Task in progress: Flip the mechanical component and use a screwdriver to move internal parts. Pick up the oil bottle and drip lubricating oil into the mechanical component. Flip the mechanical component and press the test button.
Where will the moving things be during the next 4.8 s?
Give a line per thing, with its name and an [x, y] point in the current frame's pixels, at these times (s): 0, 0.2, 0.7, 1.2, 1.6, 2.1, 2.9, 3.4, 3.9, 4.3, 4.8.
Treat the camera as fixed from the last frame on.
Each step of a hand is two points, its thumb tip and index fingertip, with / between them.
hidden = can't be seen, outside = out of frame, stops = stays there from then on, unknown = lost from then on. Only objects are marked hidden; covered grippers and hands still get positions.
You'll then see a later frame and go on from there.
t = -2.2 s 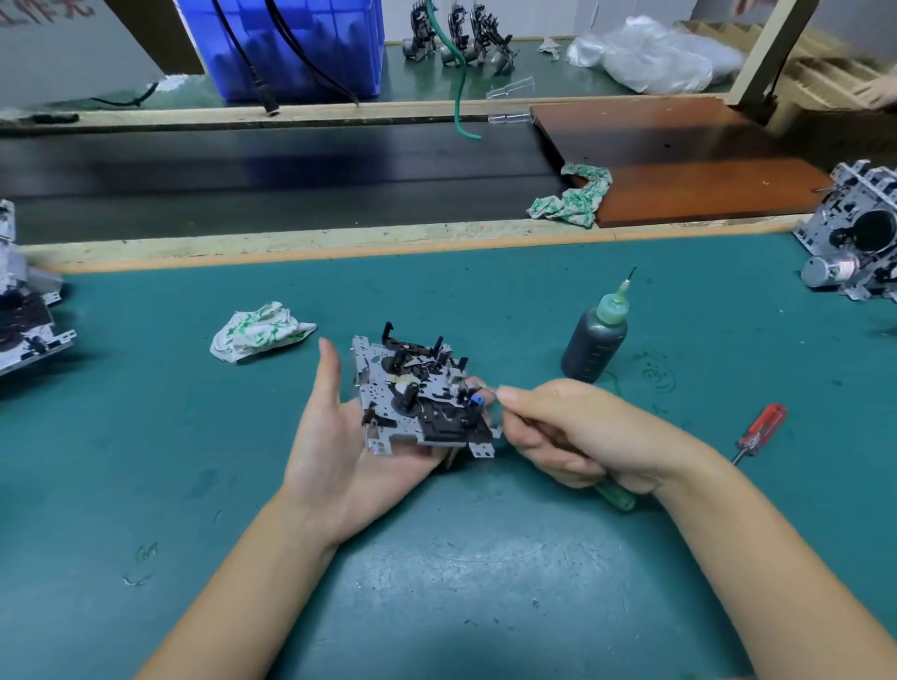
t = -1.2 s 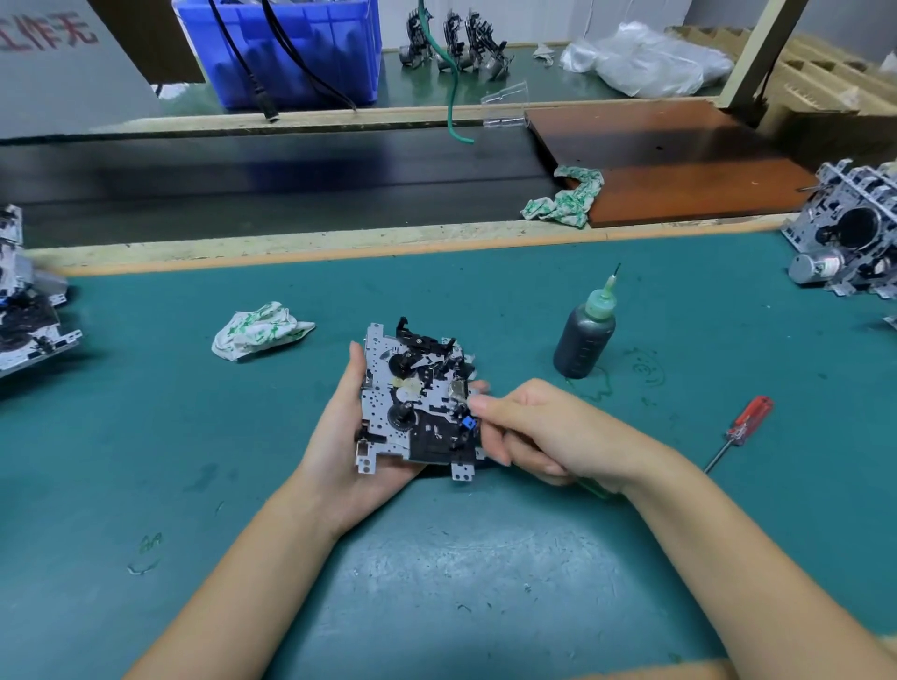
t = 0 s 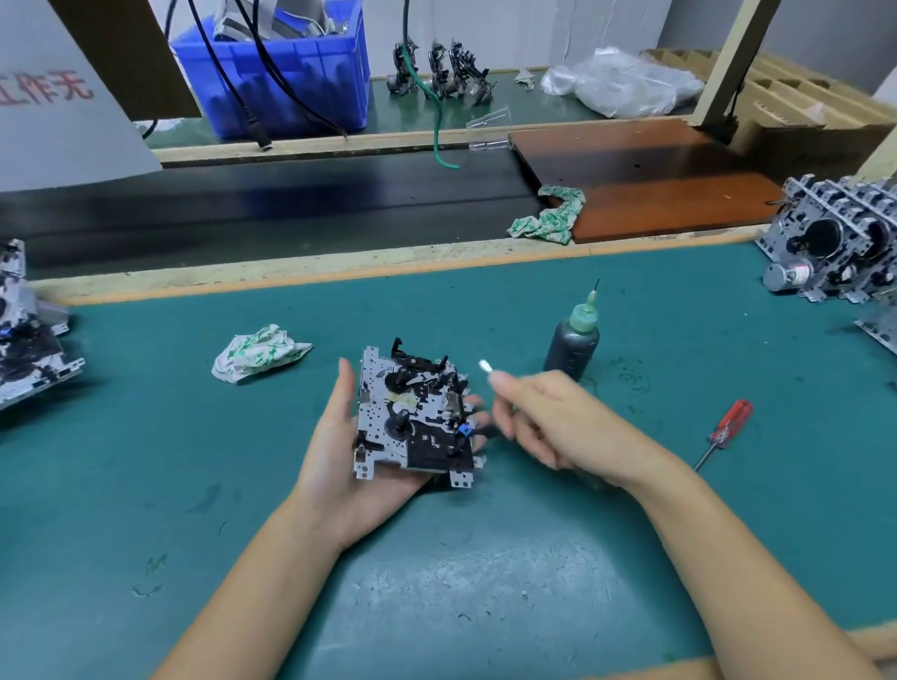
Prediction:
metal cassette deck mechanism: [415, 415] [414, 411] [412, 421] [409, 423] [409, 422] [409, 421] [412, 421] [426, 441] [440, 487] [466, 452] [471, 459]
green-handled screwdriver: [547, 428] [511, 380] [493, 398] stops
oil bottle with green nozzle: [573, 345] [573, 345] [566, 350] [571, 328] [564, 351] [553, 358] [595, 319] [557, 343] stops
left hand: [349, 356]/[454, 380] [320, 346]/[453, 382] [377, 366]/[457, 381] [375, 369]/[453, 382] [375, 368]/[453, 383] [376, 368]/[452, 381] [375, 368]/[456, 383] [354, 351]/[489, 394] [418, 356]/[458, 463] [439, 497]/[386, 499] [473, 526]/[387, 538]
right hand: [484, 373]/[503, 436] [505, 374]/[480, 369] [537, 372]/[581, 343] [585, 304]/[573, 325] [557, 312]/[570, 348] [541, 320]/[556, 351] [601, 283]/[585, 307] [533, 345]/[580, 309] [511, 525]/[539, 464] [511, 501]/[560, 480] [507, 513]/[571, 490]

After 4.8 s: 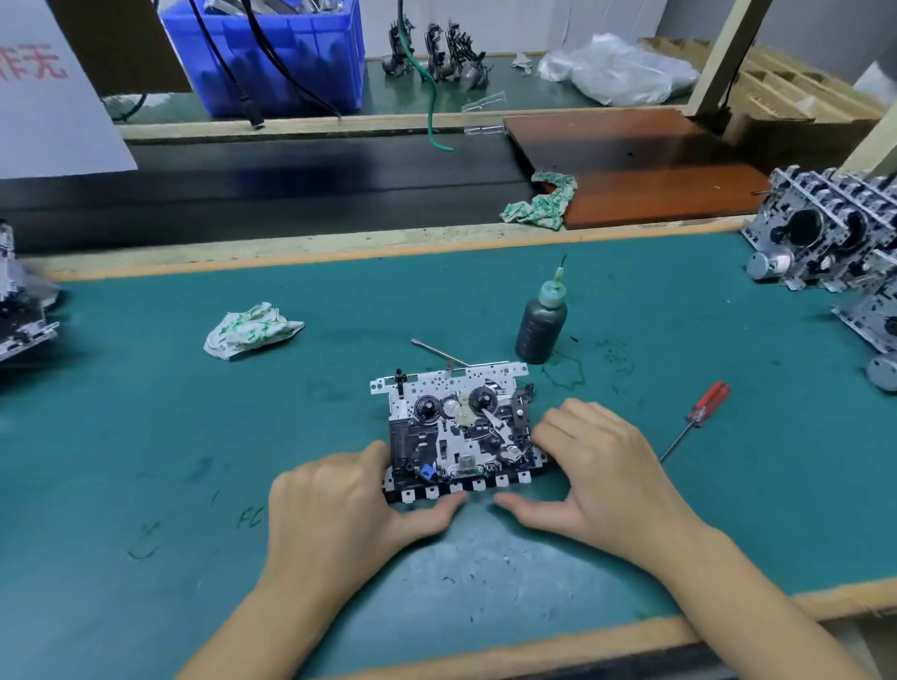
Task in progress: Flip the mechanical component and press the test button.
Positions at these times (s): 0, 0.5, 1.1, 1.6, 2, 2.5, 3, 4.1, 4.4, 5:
left hand: [458, 494]/[376, 505] [465, 515]/[371, 499] [470, 527]/[379, 501] [459, 496]/[373, 505] [466, 535]/[371, 503] [453, 507]/[376, 502] [449, 515]/[377, 505] [461, 524]/[369, 513] [458, 500]/[368, 517] [479, 538]/[370, 522]
right hand: [491, 483]/[554, 463] [493, 477]/[554, 471] [488, 482]/[556, 463] [491, 483]/[556, 466] [495, 484]/[559, 465] [503, 478]/[567, 469] [502, 483]/[568, 475] [486, 492]/[565, 486] [495, 500]/[568, 483] [500, 493]/[570, 481]

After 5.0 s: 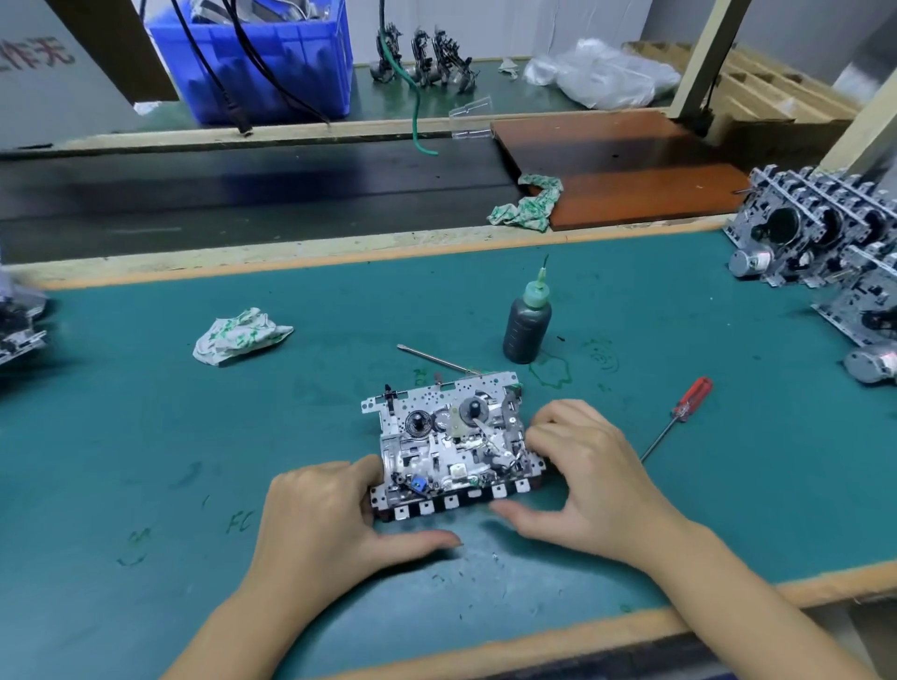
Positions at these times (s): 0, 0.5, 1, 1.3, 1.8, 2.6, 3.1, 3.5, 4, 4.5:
metal cassette deck mechanism: [451, 446] [438, 479] [440, 485] [444, 485] [447, 487] [449, 484] [450, 485] [449, 483] [450, 484] [429, 485]
left hand: [465, 536]/[358, 523] [348, 415]/[323, 521] [416, 444]/[417, 418] [457, 456]/[468, 454] [457, 457]/[472, 462] [456, 453]/[469, 457] [457, 454]/[465, 457] [454, 450]/[460, 454] [458, 458]/[464, 458] [380, 464]/[389, 463]
right hand: [487, 491]/[556, 478] [493, 419]/[535, 521] [464, 525]/[474, 451] [455, 512]/[460, 456] [458, 509]/[461, 461] [499, 504]/[515, 478] [459, 512]/[462, 460] [473, 509]/[461, 436] [499, 498]/[495, 453] [436, 465]/[482, 455]

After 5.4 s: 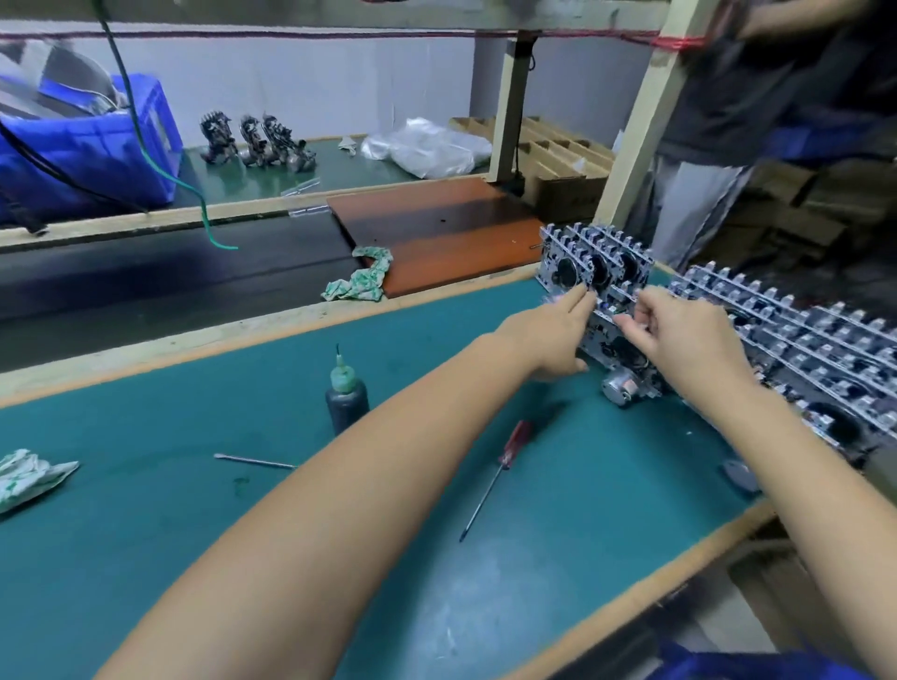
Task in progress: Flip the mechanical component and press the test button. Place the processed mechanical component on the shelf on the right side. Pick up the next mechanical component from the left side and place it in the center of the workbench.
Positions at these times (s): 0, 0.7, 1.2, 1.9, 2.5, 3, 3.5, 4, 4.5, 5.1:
metal cassette deck mechanism: [624, 348] [602, 348] stops
metal cassette deck mechanism: outside outside outside outside [96, 520] [340, 571] [335, 579] [332, 578] [317, 575] [326, 571]
left hand: [587, 362]/[593, 281] [398, 448]/[401, 438] outside outside outside [252, 482]/[264, 510] outside/[222, 539] outside/[192, 512] outside/[207, 508] outside/[272, 573]
right hand: [616, 316]/[646, 325] [371, 436]/[402, 441] outside outside outside/[39, 534] [309, 491]/[352, 531] [353, 480]/[360, 509] [349, 488]/[349, 515] outside/[262, 486] outside/[266, 495]

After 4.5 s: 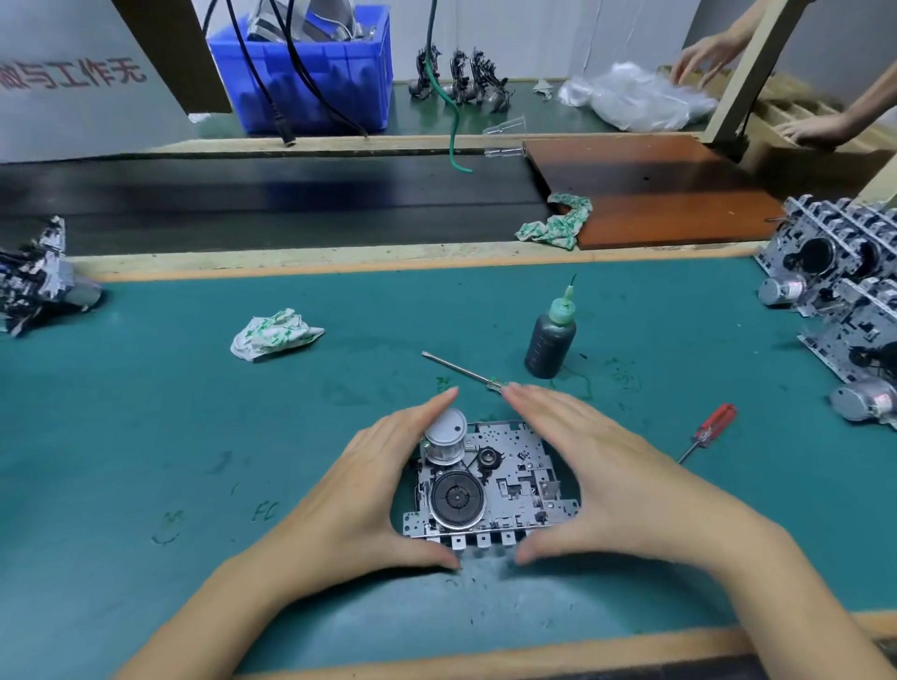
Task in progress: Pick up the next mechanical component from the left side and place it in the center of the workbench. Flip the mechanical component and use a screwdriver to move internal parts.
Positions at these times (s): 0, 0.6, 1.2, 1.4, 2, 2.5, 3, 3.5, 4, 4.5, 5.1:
metal cassette deck mechanism: [486, 481] [487, 483] [488, 484] [484, 483] [457, 453] [445, 429] [448, 434] [434, 423] [415, 409] [393, 397] [424, 420]
green-handled screwdriver: [484, 380] [484, 380] [484, 380] [484, 380] [484, 380] [484, 380] [484, 380] [484, 380] [484, 380] [482, 385] [544, 467]
red-handled screwdriver: [698, 442] [698, 442] [698, 442] [698, 442] [698, 442] [698, 442] [675, 457] [544, 455] [585, 382] [608, 423] [608, 423]
left hand: [471, 576]/[460, 387] [476, 565]/[474, 462] [483, 553]/[471, 458] [486, 550]/[469, 410] [377, 358]/[459, 387] [391, 363]/[506, 393] [402, 358]/[496, 399] [386, 358]/[479, 395] [372, 358]/[451, 374] [352, 351]/[429, 360] [389, 364]/[464, 388]
right hand: [508, 566]/[489, 386] [497, 568]/[478, 396] [500, 573]/[475, 397] [504, 573]/[470, 394] [482, 549]/[436, 439] [522, 474]/[521, 461] [656, 472]/[659, 469] [471, 411]/[502, 463] [562, 377]/[569, 381] [482, 379]/[478, 369] [468, 413]/[497, 470]

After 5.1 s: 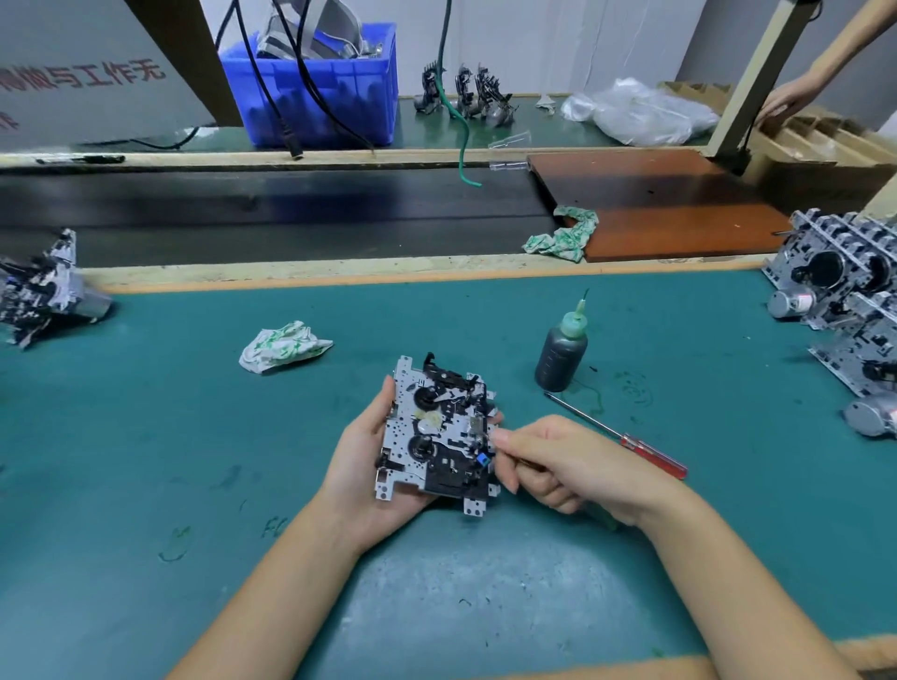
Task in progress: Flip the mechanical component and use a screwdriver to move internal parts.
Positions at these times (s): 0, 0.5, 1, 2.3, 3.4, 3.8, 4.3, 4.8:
metal cassette deck mechanism: [437, 435] [440, 434] [441, 436] [441, 442] [441, 482] [475, 456] [470, 456] [478, 460]
green-handled screwdriver: [561, 484] [561, 495] [560, 487] [540, 429] [534, 447] hidden hidden hidden
left hand: [400, 377]/[476, 401] [402, 376]/[477, 402] [402, 376]/[474, 400] [390, 371]/[481, 406] [420, 378]/[490, 448] [411, 396]/[407, 437] [472, 516]/[386, 536] [452, 518]/[383, 540]
right hand: [481, 427]/[512, 486] [478, 441]/[512, 498] [478, 439]/[545, 491] [473, 447]/[482, 436] [512, 481]/[499, 422] [517, 506]/[564, 484] [503, 519]/[563, 490] [514, 520]/[571, 490]

